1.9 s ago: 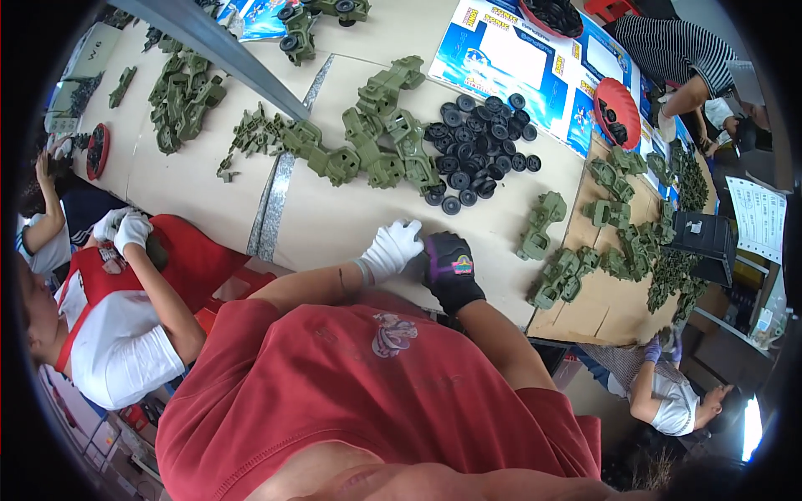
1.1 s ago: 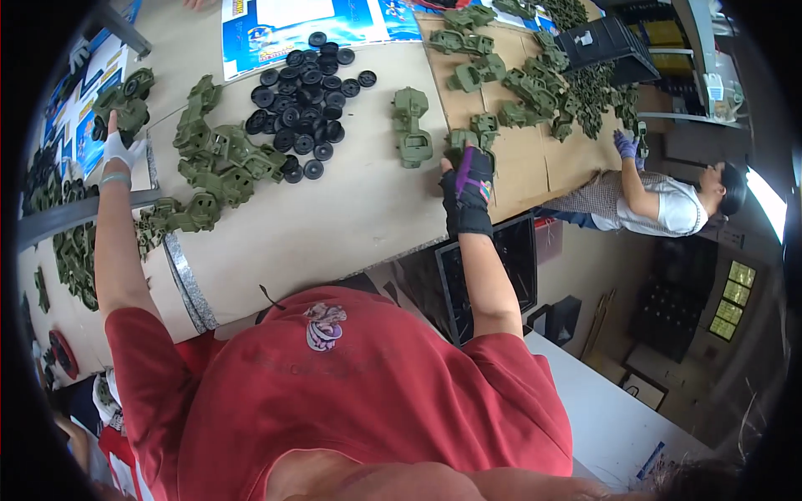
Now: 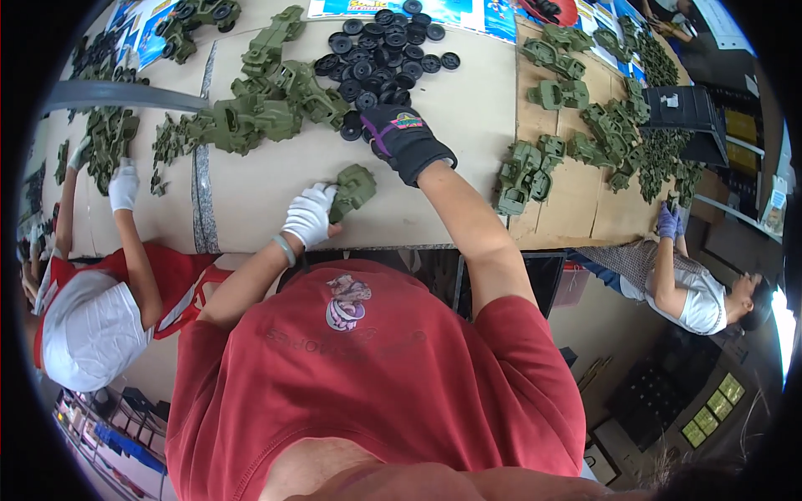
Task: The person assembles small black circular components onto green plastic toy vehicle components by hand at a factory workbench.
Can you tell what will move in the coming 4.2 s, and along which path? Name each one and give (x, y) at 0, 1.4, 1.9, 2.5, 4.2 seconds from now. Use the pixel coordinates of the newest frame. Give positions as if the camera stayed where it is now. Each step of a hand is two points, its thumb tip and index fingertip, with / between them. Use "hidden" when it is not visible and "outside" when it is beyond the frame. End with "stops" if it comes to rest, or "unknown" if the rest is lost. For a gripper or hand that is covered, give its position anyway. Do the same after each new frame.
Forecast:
green toy vehicle body: (347, 194) (369, 194) (365, 209) (366, 201) (373, 200)
black toy wheel: (370, 129) (399, 195) hidden hidden hidden
left hand: (339, 226)/(335, 188) (366, 215)/(358, 182) (380, 219)/(368, 188) (369, 228)/(364, 205) (353, 213)/(350, 190)
right hand: (375, 133)/(373, 120) (401, 210)/(400, 183) (372, 189)/(368, 178) (369, 172)/(373, 164) (406, 201)/(402, 174)

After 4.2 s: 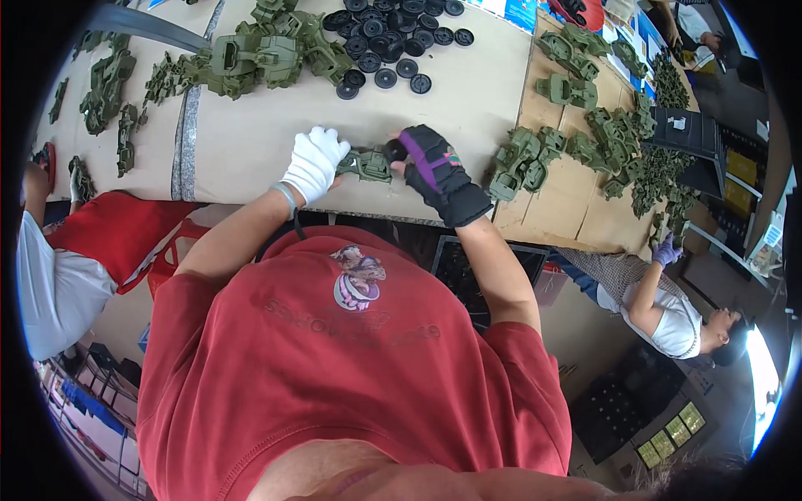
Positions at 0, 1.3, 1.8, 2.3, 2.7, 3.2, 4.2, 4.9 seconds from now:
green toy vehicle body: (361, 164) (377, 166) (356, 159) (358, 169) (333, 151) (347, 149) (335, 162) (337, 162)
black toy wheel: (421, 84) (421, 84) (421, 84) (420, 85) (417, 114) (379, 131) hidden hidden
left hand: (338, 175)/(339, 150) (367, 166)/(365, 161) (351, 182)/(346, 165) (345, 179)/(344, 155) (323, 148)/(326, 140) (344, 181)/(327, 138) (344, 188)/(339, 154) (338, 192)/(329, 158)
right hand: (396, 168)/(396, 140) (352, 141)/(359, 129) (353, 157)/(362, 136) (414, 95)/(425, 77) (419, 112)/(427, 112) (384, 148)/(383, 117) (322, 123)/(328, 112) (354, 96)/(360, 86)

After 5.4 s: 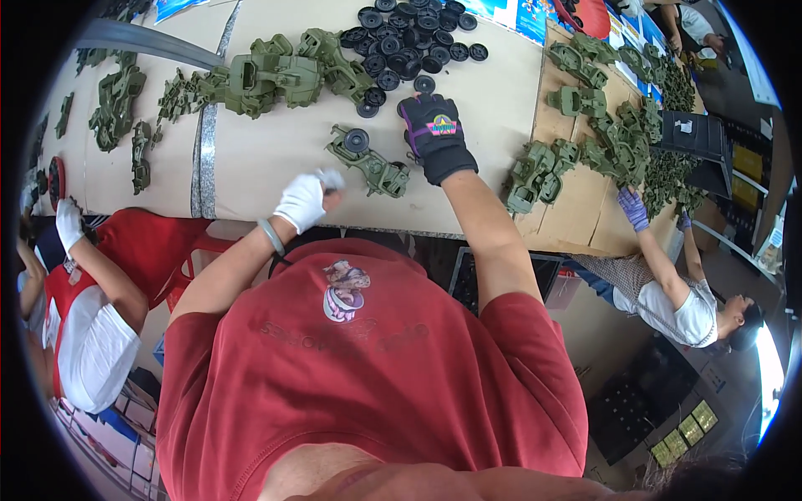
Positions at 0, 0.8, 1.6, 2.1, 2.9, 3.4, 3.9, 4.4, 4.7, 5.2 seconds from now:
green toy vehicle body: (368, 162) (370, 180) (381, 187) (372, 141) (198, 15) stops
green toy vehicle body: (528, 177) (528, 177) (528, 177) (528, 177) (529, 165) (524, 171) (383, 152) (376, 171) (371, 175) (375, 180)
black toy wheel: (406, 109) (392, 179) hidden hidden hidden hidden hidden hidden hidden hidden
black toy wheel: hidden hidden (420, 84) (420, 84) (420, 84) (420, 84) (420, 84) (426, 99) (417, 168) (413, 181)
left hand: (342, 212)/(343, 182) (352, 178)/(358, 159) (367, 190)/(366, 179) (357, 161)/(351, 133) outside (276, 53)/(284, 40) (390, 165)/(362, 130) (371, 166)/(368, 143) (355, 170)/(371, 151) (356, 198)/(366, 166)
right hand: (411, 124)/(407, 109) (397, 195)/(392, 168) (391, 169)/(400, 159) (431, 113)/(435, 103) (511, 183)/(542, 170) (507, 190)/(526, 187) (404, 164)/(417, 155) (423, 106)/(434, 93) (416, 178)/(422, 158) (415, 193)/(414, 168)

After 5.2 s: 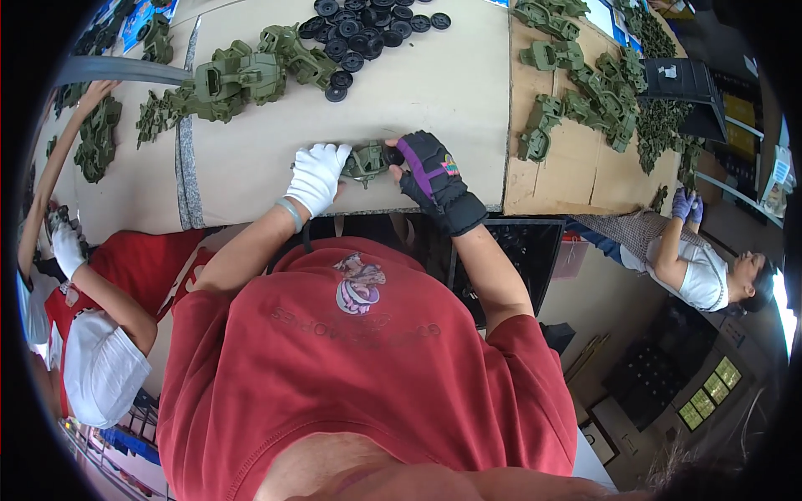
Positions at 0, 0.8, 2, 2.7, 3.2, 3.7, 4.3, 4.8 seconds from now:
green toy vehicle body: (357, 163) (343, 171) (356, 180) (384, 156) (366, 163) (364, 144) (371, 144) (360, 160)
black toy wheel: (392, 155) (371, 168) hidden hidden (369, 201) (356, 189) stops
black toy wheel: hidden hidden (440, 20) (445, 57) (399, 160) (405, 146) (389, 135) hidden
left hand: (341, 184)/(346, 149) (330, 177)/(335, 155) (338, 171)/(353, 153) (382, 164)/(333, 136) (362, 160)/(349, 124) (364, 171)/(344, 137) (368, 174)/(350, 139) (368, 178)/(353, 148)
right hand: (397, 168)/(392, 143) (367, 178)/(377, 154) (376, 156)/(381, 153) (443, 65)/(445, 59) (397, 160)/(391, 154) (403, 143)/(401, 142) (388, 131)/(396, 127) (358, 125)/(359, 116)

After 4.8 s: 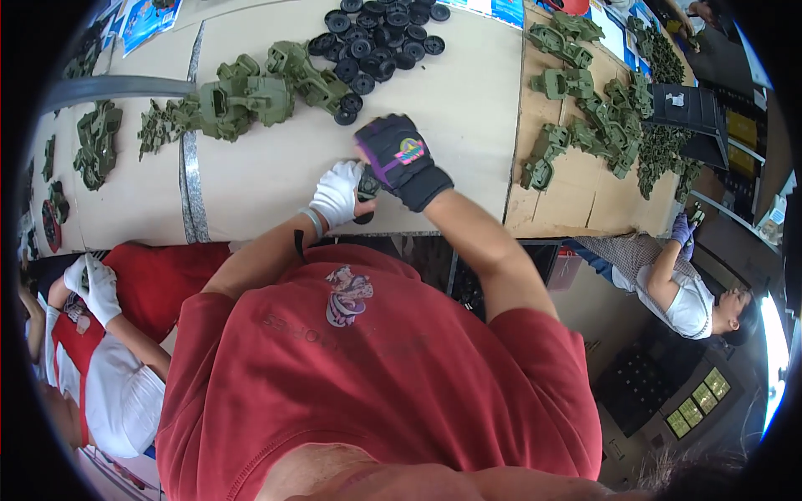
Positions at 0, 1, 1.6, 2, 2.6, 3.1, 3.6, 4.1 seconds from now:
green toy vehicle body: (367, 183) (358, 192) (348, 154) (360, 158) (370, 189) stops
black toy wheel: hidden hidden (425, 115) (447, 155) (391, 186) (389, 189) hidden hidden
left hand: (373, 199)/(360, 168) (361, 200)/(348, 183) (331, 177)/(338, 157) (338, 176)/(352, 141) (351, 202)/(355, 174) (358, 198)/(357, 175) (358, 201)/(359, 182) (354, 197)/(361, 173)
right hand: (366, 150)/(368, 140) (343, 103)/(349, 88) (429, 111)/(435, 103) (445, 158)/(453, 148) (399, 197)/(387, 172) (392, 193)/(390, 163) (375, 169)/(376, 159) (380, 165)/(384, 155)

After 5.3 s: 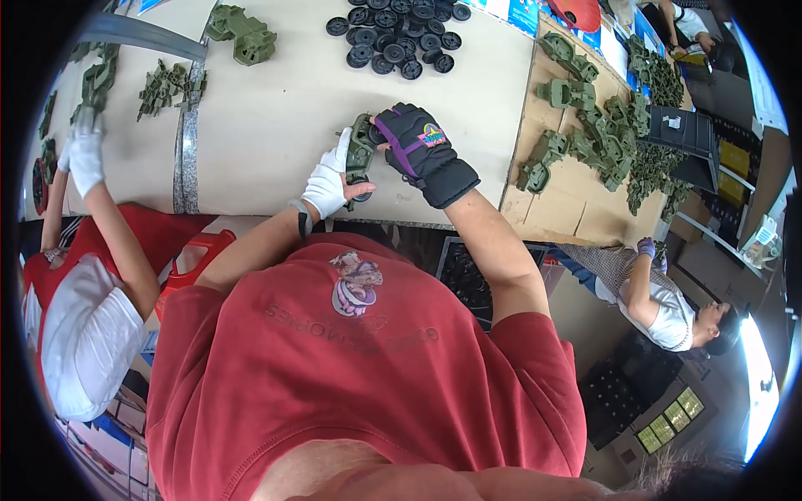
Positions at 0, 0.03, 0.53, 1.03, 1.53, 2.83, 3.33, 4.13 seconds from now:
green toy vehicle body: (358, 153) (358, 152) (355, 162) (357, 155) (337, 142) outside outside hidden
green toy vehicle body: (541, 162) (541, 162) (541, 162) (541, 162) (541, 162) (545, 152) (436, 141) (372, 168)
left hand: (373, 189)/(344, 125) (373, 189)/(344, 125) (371, 198)/(347, 129) (372, 199)/(348, 128) (318, 133)/(341, 128) (223, 15)/(230, 4) (404, 159)/(397, 134) (355, 184)/(366, 154)
right hand: (384, 147)/(376, 119) (384, 147)/(376, 118) (352, 121)/(353, 107) (362, 100)/(370, 100) (415, 114)/(408, 119) (529, 164)/(549, 168) (419, 176)/(441, 158) (443, 112)/(446, 112)

